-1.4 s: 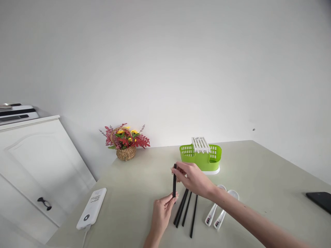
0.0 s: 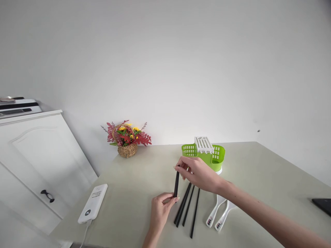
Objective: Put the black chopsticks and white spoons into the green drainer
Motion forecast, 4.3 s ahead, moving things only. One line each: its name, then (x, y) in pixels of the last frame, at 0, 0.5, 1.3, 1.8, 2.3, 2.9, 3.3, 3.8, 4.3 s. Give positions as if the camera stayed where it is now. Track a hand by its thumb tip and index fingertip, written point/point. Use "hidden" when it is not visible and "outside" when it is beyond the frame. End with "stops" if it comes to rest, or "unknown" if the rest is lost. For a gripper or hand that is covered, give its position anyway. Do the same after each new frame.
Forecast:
pair of black chopsticks: (176, 185) (176, 183) (178, 183) (180, 182) (186, 139) (193, 140) (191, 144) (193, 139) (193, 139)
left hand: (179, 198)/(179, 197) (177, 197)/(173, 201) (178, 197)/(175, 200) (179, 198)/(177, 201) (176, 196)/(179, 204) (177, 195)/(178, 206) (178, 195)/(179, 209) (178, 196)/(178, 208) (181, 198)/(179, 201)
right hand: (177, 167)/(181, 173) (175, 166)/(179, 171) (179, 165)/(183, 170) (180, 164)/(186, 170) (201, 116)/(203, 122) (195, 124)/(197, 127) (189, 130)/(192, 132) (189, 131)/(185, 125) (238, 188)/(227, 178)

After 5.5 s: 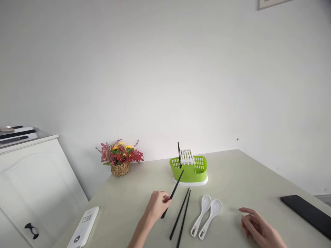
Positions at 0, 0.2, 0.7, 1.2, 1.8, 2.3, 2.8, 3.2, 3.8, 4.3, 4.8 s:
pair of black chopsticks: (174, 196) (174, 192) (177, 195) (181, 198) (165, 153) (178, 153) stops
right hand: (244, 218)/(241, 213) (230, 217)/(227, 214) (197, 210)/(202, 223) (207, 213)/(207, 221) (240, 211)/(237, 211) unknown

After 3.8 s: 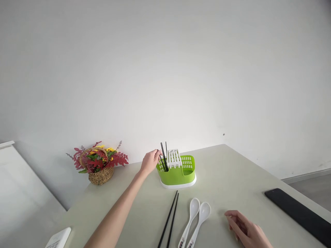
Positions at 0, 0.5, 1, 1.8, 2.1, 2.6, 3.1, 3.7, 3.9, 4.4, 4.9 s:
pair of black chopsticks: (171, 220) (171, 220) (171, 220) (159, 209) (161, 184) (160, 189) (175, 197) (161, 183) (138, 158) (160, 156) (163, 157)
left hand: (162, 151)/(163, 156) (159, 149)/(158, 149) (163, 196)/(159, 199) (178, 209)/(175, 211) (159, 183)/(160, 182) (158, 191)/(159, 189) (163, 190)/(164, 188) (150, 177)/(152, 177) (134, 154)/(134, 154) (162, 153)/(160, 154) (157, 154)/(156, 155)
right hand: (227, 219)/(226, 220) (228, 220)/(227, 220) (229, 221)/(226, 219) (229, 221)/(228, 219) (230, 222)/(228, 219) (230, 223)/(229, 219) (203, 223)/(197, 221) (197, 214)/(193, 212) (216, 213)/(211, 209) unknown

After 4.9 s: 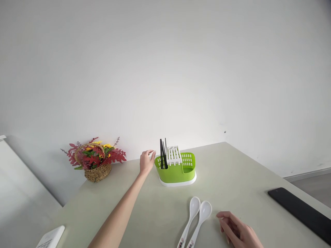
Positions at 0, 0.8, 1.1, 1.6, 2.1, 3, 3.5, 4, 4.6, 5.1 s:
white spoon: (190, 220) (190, 220) (187, 224) (181, 218) (149, 158) (163, 169) stops
white spoon: hidden hidden hidden (189, 220) (189, 220) (189, 220) (189, 220) (195, 211) (182, 198) (152, 156)
left hand: (155, 152)/(154, 152) (204, 217)/(194, 206) (199, 209)/(193, 207) (185, 201)/(183, 201) (142, 149)/(140, 148) (162, 169)/(164, 167) (153, 181)/(154, 178) (197, 214)/(197, 197) (188, 189)/(186, 174) (151, 153)/(147, 150)

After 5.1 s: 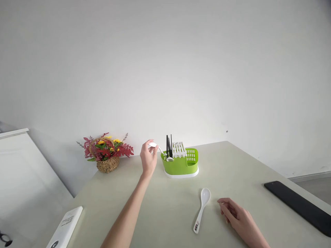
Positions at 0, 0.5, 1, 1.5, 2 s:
white spoon: (158, 147) (163, 156) (164, 158) stops
left hand: (157, 145)/(154, 142) (163, 156)/(163, 150) (165, 160)/(166, 153) (162, 165)/(159, 154) (214, 204)/(203, 187)

